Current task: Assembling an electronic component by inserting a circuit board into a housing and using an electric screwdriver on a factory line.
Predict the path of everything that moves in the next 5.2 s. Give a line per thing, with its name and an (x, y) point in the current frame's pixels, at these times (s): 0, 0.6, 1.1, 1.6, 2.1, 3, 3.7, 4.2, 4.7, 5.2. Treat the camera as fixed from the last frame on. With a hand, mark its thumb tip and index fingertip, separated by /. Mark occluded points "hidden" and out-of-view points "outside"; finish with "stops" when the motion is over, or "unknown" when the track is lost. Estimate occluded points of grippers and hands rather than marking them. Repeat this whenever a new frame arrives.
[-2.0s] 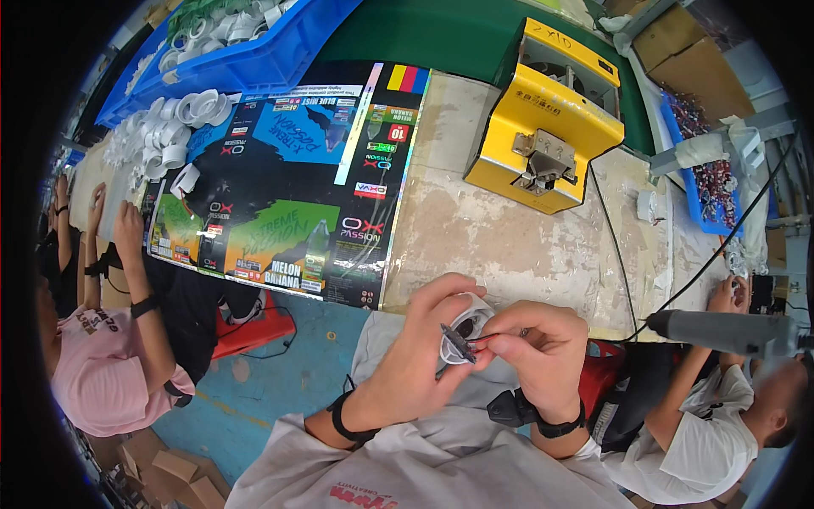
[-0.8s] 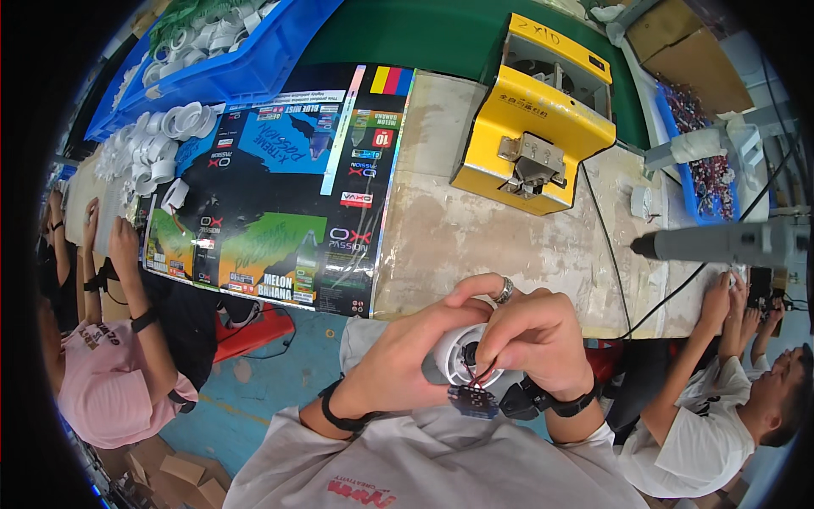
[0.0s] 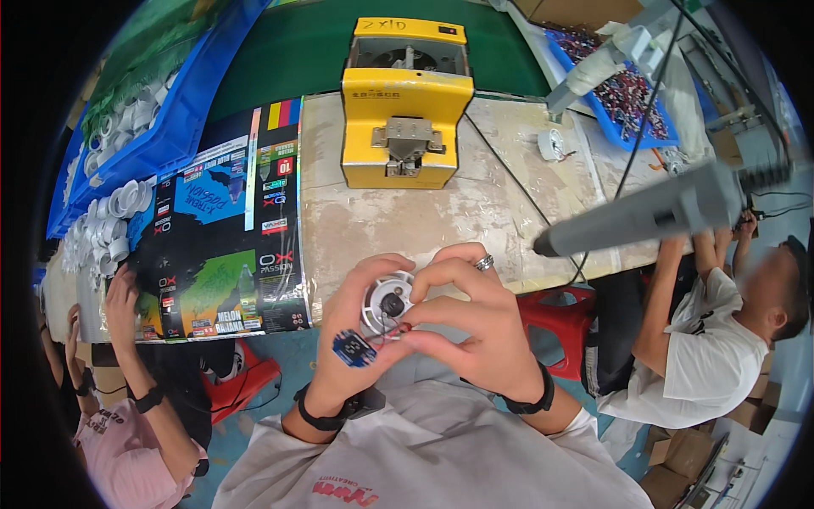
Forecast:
white round housing with wired circuit board: (390, 305) (419, 318) (414, 312) (402, 307) (387, 281) (406, 308) (416, 314) (417, 320) (415, 319) (426, 338)
left hand: (430, 344)/(401, 271) (441, 332)/(421, 272) (428, 319)/(421, 267) (440, 339)/(425, 293) (385, 311)/(394, 283) (439, 343)/(406, 254) (446, 371)/(426, 271) (447, 373)/(428, 273) (448, 359)/(421, 274) (459, 367)/(440, 285)
right hand: (413, 338)/(412, 323) (445, 333)/(434, 318) (437, 314)/(434, 299) (436, 319)/(433, 296) (400, 317)/(406, 306) (427, 324)/(407, 283) (454, 356)/(444, 317) (469, 372)/(452, 343) (443, 344)/(448, 312) (454, 348)/(433, 329)

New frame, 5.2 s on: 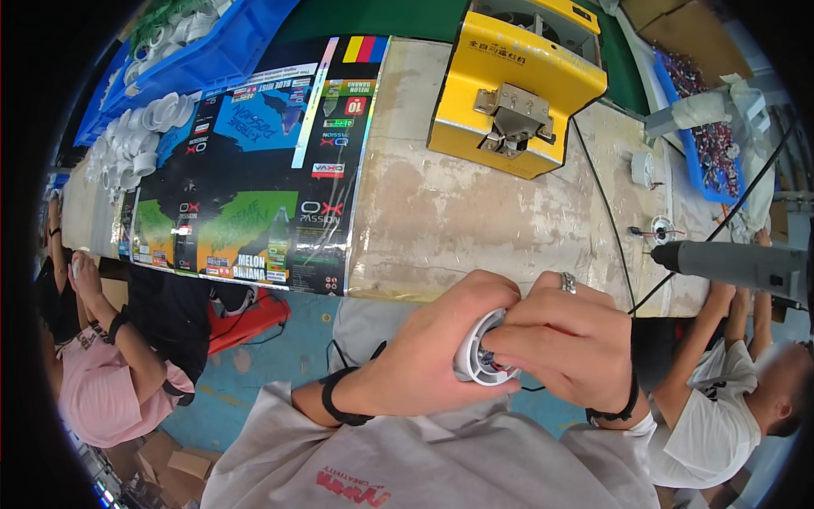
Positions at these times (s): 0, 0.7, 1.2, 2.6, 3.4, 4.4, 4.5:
white round housing with wired circuit board: (486, 347) (489, 324) (480, 327) (391, 253) (418, 261) (197, 162) (197, 162)
white round housing with wired circuit board: (660, 232) (660, 232) (660, 232) (660, 232) (660, 232) (540, 299) (522, 315)
grey electric screwdriver: (738, 266) (738, 266) (738, 266) (675, 95) (669, 294) (761, 234) (761, 234)
left hand: (507, 384)/(520, 292) (507, 357)/(494, 308) (496, 357)/(488, 330) (427, 300)/(400, 259) (453, 311)/(432, 270) (487, 320)/(490, 247) (503, 331)/(514, 253)
right hand: (513, 366)/(502, 344) (490, 353)/(501, 307) (487, 354)/(490, 317) (672, 118)/(607, 40) (676, 398)/(654, 150) (574, 307)/(570, 268) (554, 314)/(548, 273)

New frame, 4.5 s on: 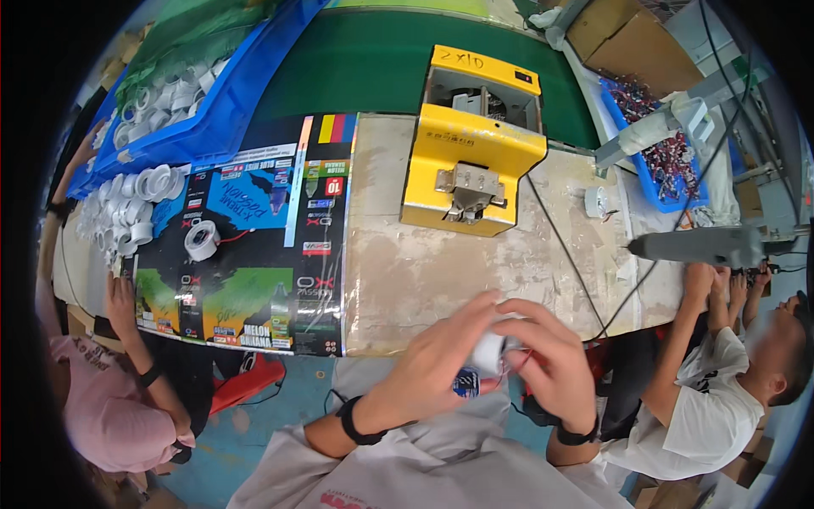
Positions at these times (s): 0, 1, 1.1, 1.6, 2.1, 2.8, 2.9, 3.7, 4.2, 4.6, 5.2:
white round housing with wired circuit board: (491, 354) (420, 324) (432, 341) (425, 352) (401, 341) (411, 362) (406, 356) (427, 367) (435, 369) (435, 371) (438, 377)
left hand: (480, 368)/(479, 304) (438, 345)/(417, 290) (446, 369)/(432, 301) (447, 388)/(432, 316) (432, 379)/(416, 337) (434, 400)/(420, 339) (435, 405)/(417, 329) (453, 398)/(441, 328) (459, 403)/(447, 325) (459, 395)/(447, 347) (461, 406)/(440, 367)
right hand: (522, 347)/(511, 315) (462, 358)/(447, 340) (453, 348)/(444, 332) (448, 351)/(441, 336) (435, 367)/(442, 335) (453, 357)/(441, 335) (453, 357)/(438, 336) (456, 392)/(457, 375) (447, 377)/(443, 357) (446, 391)/(443, 359) (454, 392)/(449, 364)

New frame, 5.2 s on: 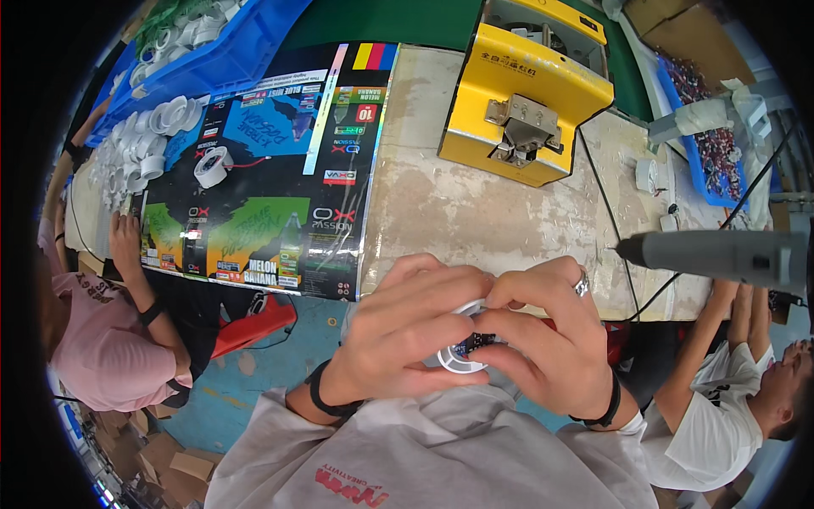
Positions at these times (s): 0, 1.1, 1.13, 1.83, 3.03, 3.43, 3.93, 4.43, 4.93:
white round housing with wired circuit board: (467, 340) (412, 304) (408, 303) (436, 280) (421, 256) (434, 279) (437, 282) (431, 249) (291, 188)
grey electric screwdriver: (719, 255) (694, 102) (688, 98) (693, 292) (665, 95) (694, 290) (685, 305) (713, 271) (722, 201)
left hand: (488, 378)/(472, 328) (441, 354)/(415, 303) (438, 353)/(411, 303) (462, 332)/(442, 288) (444, 299)/(423, 260) (456, 328)/(439, 283) (461, 332)/(442, 286) (447, 297)/(434, 265) (307, 202)/(284, 183)
right hand: (483, 360)/(484, 325) (696, 145)/(625, 55) (682, 130)/(619, 49) (727, 437)/(718, 143) (684, 142)/(606, 50) (770, 402)/(728, 90) (713, 422)/(687, 154) (722, 386)/(700, 147) (732, 235)/(698, 145)

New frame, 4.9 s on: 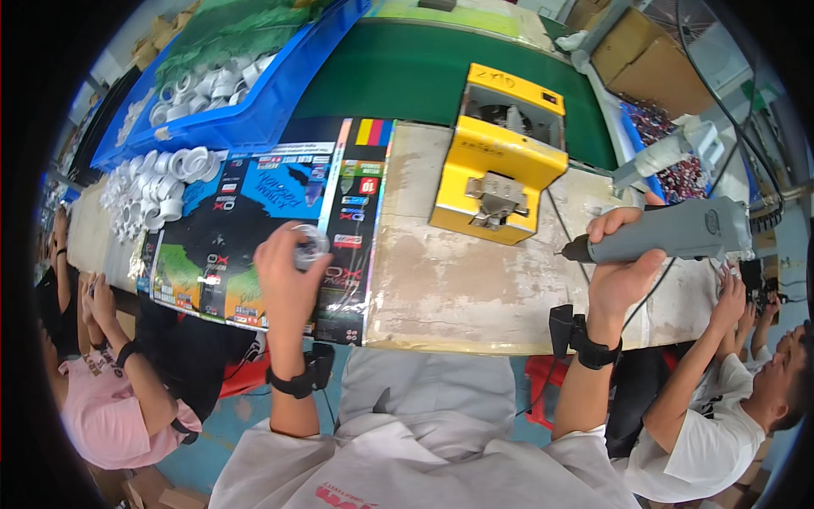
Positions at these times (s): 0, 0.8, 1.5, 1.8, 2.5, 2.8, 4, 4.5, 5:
white round housing with wired circuit board: (307, 247) (264, 231) stops
white round housing with wired circuit board: hidden (628, 264) (495, 380) (475, 369) (454, 365) (467, 368) (462, 355) (452, 340) (428, 332)
grey electric screwdriver: (661, 234) (674, 277) stops
left hand: (320, 259)/(301, 242) (457, 360)/(454, 336) (502, 424)/(505, 347) (485, 401)/(486, 340) (488, 388)/(456, 316) (487, 409)/(470, 328) (439, 363)/(461, 337) (437, 357)/(452, 335) (451, 383)/(438, 310)
right hand: (670, 260)/(644, 190) (626, 278)/(633, 258) (526, 414)/(550, 401) (491, 391)/(496, 378) (494, 372)/(491, 361) (496, 370)/(498, 353) (499, 367)/(520, 333) (457, 370)/(466, 359) (456, 400)/(451, 392)

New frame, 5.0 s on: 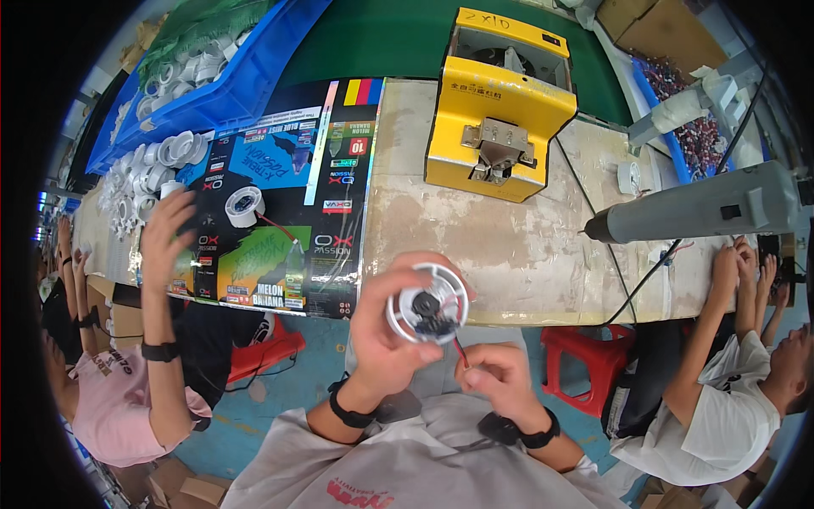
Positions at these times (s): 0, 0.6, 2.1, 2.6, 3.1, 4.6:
white round housing with wired circuit board: (427, 303) (444, 330) (467, 333) (465, 339) (475, 329) (484, 354)
grey electric screwdriver: (697, 209) (697, 209) (697, 209) (697, 209) (697, 209) (654, 386)
left hand: (446, 365)/(427, 277) (475, 386)/(462, 295) (483, 369)/(486, 341) (485, 372)/(481, 337) (486, 362)/(490, 330) (494, 371)/(488, 322)
right hand: (459, 379)/(454, 370) (496, 357)/(474, 341) (490, 362)/(487, 332) (490, 363)/(488, 329) (501, 351)/(506, 321) (692, 468)/(672, 398)

